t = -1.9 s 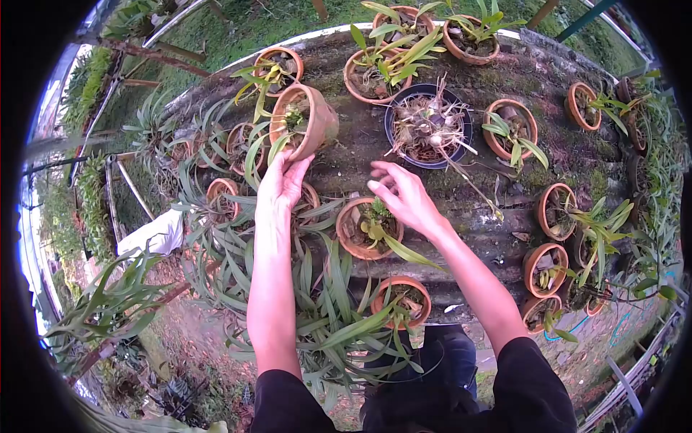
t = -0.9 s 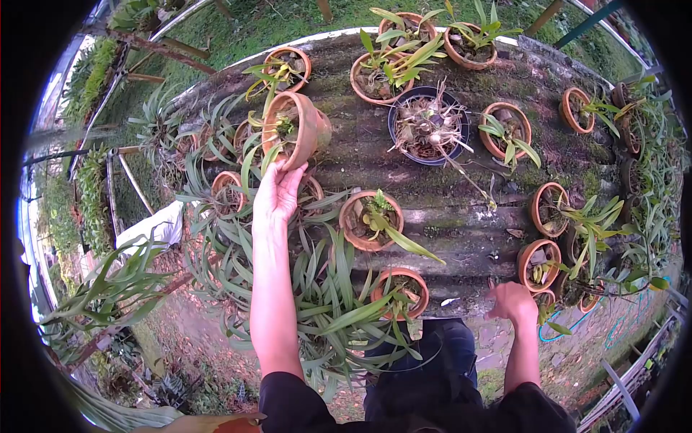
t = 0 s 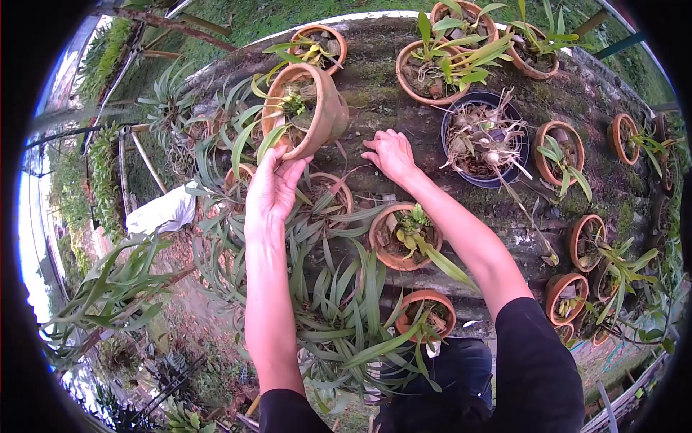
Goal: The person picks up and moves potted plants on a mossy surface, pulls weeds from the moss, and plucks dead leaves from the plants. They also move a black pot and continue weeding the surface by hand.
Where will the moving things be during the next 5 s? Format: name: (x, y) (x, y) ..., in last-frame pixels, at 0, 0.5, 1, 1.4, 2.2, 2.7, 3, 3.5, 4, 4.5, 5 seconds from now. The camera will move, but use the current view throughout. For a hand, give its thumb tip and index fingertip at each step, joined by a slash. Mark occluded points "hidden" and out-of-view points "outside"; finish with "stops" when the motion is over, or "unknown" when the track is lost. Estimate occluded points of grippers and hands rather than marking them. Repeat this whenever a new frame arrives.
terracotta pot with a small green orchid: (304, 110) (293, 120) (293, 121) (290, 124) (307, 118) (319, 114) (318, 118) (307, 125) (312, 119) (362, 109) (370, 109)
left hand: (276, 148)/(284, 146) (269, 156)/(275, 154) (268, 156)/(276, 154) (267, 158)/(274, 156) (284, 148)/(290, 148) (294, 145)/(301, 146) (293, 150)/(301, 150) (285, 158)/(290, 156) (290, 150)/(297, 149) (346, 131)/(349, 131) (371, 134)/(366, 139)
right hand: (366, 157)/(367, 145) (358, 145)/(362, 142) (361, 137)/(363, 135) (363, 130)/(365, 129) (519, 347)/(515, 342) (469, 227)/(468, 221) (397, 163)/(398, 156) (378, 156)/(380, 153) (385, 158)/(388, 154) (493, 292)/(493, 289) (497, 354)/(501, 356)

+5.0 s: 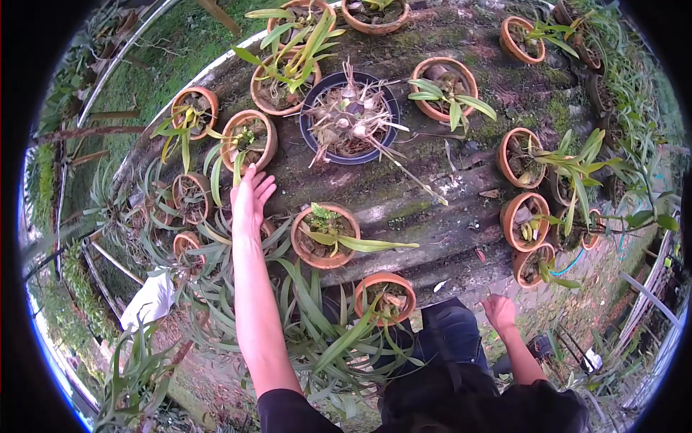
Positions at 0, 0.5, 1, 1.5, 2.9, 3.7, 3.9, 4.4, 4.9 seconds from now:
left hand: (253, 165)/(256, 169) (359, 178)/(354, 175) (373, 177)/(365, 169) (371, 186)/(363, 181) (440, 320)/(434, 323) (451, 299)/(443, 293) (450, 288)/(442, 282) (400, 220)/(392, 224) (438, 278)/(437, 279)
right hand: (483, 303)/(488, 304) (405, 185)/(411, 178) (474, 299)/(483, 289) (452, 276)/(456, 265) (457, 287)/(461, 283) (446, 230)/(448, 223) (440, 220)/(444, 217) (467, 266)/(468, 265) (465, 280)/(466, 279)

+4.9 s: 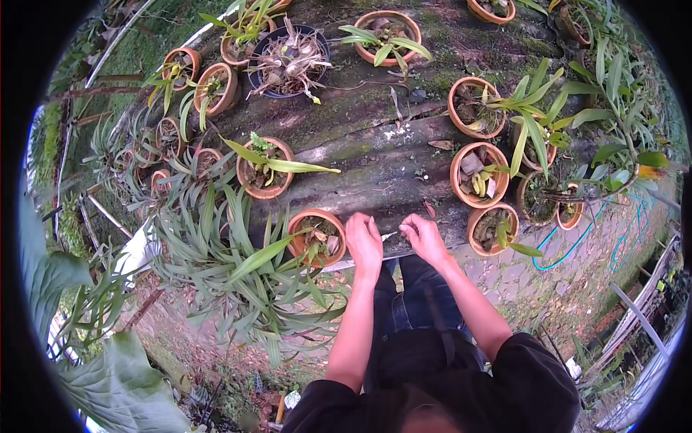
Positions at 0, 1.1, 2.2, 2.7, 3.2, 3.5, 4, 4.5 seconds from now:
left hand: (370, 220)/(368, 221) (408, 169)/(402, 165) (436, 159)/(431, 152) (379, 255)/(377, 255) (371, 251)/(369, 250) (360, 221)/(358, 220) (332, 169)/(327, 170) (341, 182)/(338, 183)
right hand: (402, 228)/(404, 228) (423, 189)/(425, 187) (411, 248)/(410, 239) (408, 210)/(407, 207) (339, 170)/(340, 166) (364, 179)/(363, 177) (379, 197)/(380, 190) (338, 162)/(336, 158)

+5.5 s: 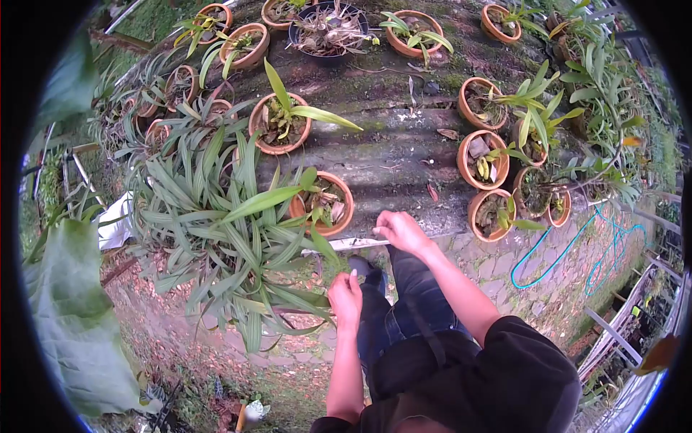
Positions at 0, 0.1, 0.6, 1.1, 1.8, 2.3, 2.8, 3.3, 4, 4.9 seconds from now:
left hand: (354, 278)/(352, 283) (357, 273)/(355, 280) (388, 240)/(385, 242) (392, 222)/(389, 230) (399, 228)/(395, 221) (432, 259)/(430, 253) (442, 194)/(439, 186) (440, 273)/(443, 266) (418, 223)/(414, 220) (418, 240)/(412, 243)
right hand: (377, 230)/(380, 227) (380, 230)/(385, 226) (412, 219)/(416, 220) (395, 192)/(402, 190) (453, 285)/(462, 278) (442, 301)/(448, 299) (441, 281)/(444, 277) (442, 294)/(444, 291) (439, 298)/(441, 295) (440, 278)/(440, 282)

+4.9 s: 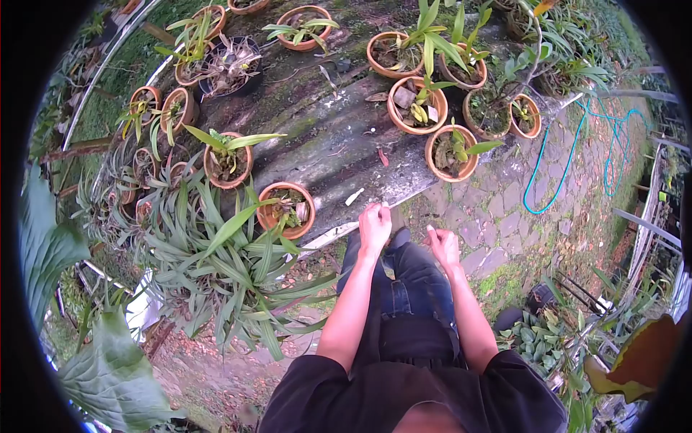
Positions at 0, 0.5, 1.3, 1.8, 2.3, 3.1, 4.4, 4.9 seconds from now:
left hand: (387, 207)/(383, 212) (383, 190)/(381, 190) (315, 126)/(313, 129) (290, 141)/(282, 147) (301, 135)/(298, 138) (298, 138)/(292, 144) (265, 158)/(265, 163) (330, 86)/(330, 93)
right hand: (427, 234)/(431, 238) (408, 204)/(408, 200) (381, 187)/(383, 190) (353, 167)/(356, 174) (357, 166)/(359, 172) (360, 170)/(362, 175) stops

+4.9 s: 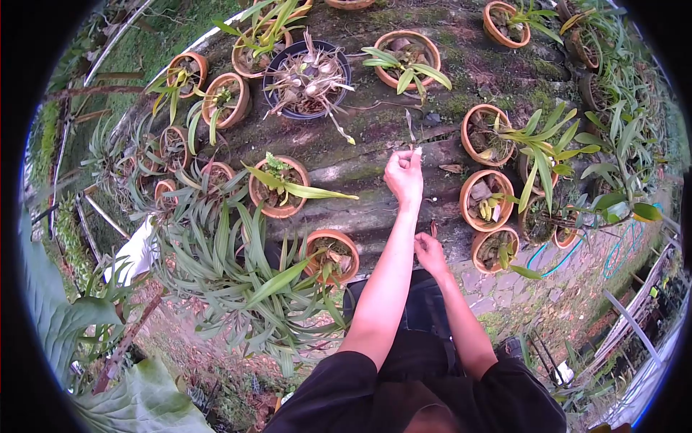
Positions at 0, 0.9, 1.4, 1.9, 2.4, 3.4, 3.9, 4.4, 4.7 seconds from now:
black plastic pot with dried bulbs and roots: (307, 81) (307, 81) (307, 81) (307, 79) (271, 112) (267, 121) stops
left hand: (415, 150)/(412, 156) (362, 135)/(356, 137) (409, 148)/(404, 152) (297, 110)/(296, 109) (283, 143)/(275, 137) (287, 149)/(288, 149) (363, 101)/(356, 97) (369, 89)/(364, 90) (421, 147)/(414, 145)
right hand: (411, 238)/(411, 241) (410, 238)/(411, 240) (410, 239)/(411, 241) (410, 237)/(410, 239) (396, 196)/(398, 197) (366, 105)/(368, 105) (428, 191)/(428, 191) (460, 280)/(461, 279) (465, 295)/(469, 289)

